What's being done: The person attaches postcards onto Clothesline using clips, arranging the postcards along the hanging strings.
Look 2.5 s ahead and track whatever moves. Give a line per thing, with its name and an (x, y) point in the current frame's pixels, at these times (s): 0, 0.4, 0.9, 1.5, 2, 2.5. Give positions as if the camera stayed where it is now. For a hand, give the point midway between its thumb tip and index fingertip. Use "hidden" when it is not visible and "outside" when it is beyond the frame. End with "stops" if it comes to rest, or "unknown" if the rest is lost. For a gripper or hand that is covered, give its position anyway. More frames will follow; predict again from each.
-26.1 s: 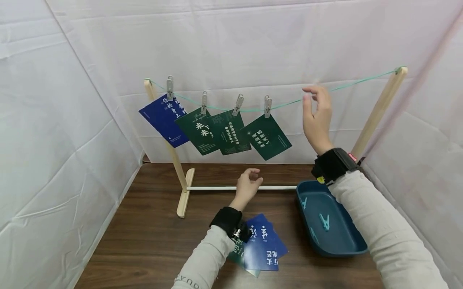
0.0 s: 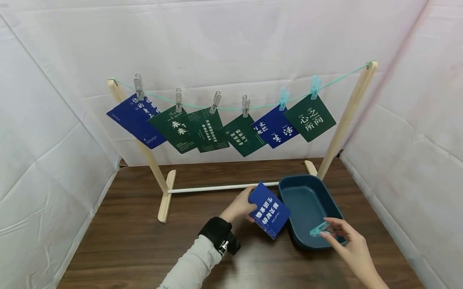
blue postcard with two lines of white text: (268, 210) (248, 234) (242, 243) (270, 197) (322, 139) (342, 108)
turquoise clothespin: (320, 230) (318, 232) (316, 233) (328, 215) (368, 130) (365, 62)
left hand: (258, 195) (238, 208) (247, 233) (265, 188) (309, 141) (327, 113)
right hand: (322, 224) (319, 225) (318, 225) (330, 208) (373, 126) (367, 60)

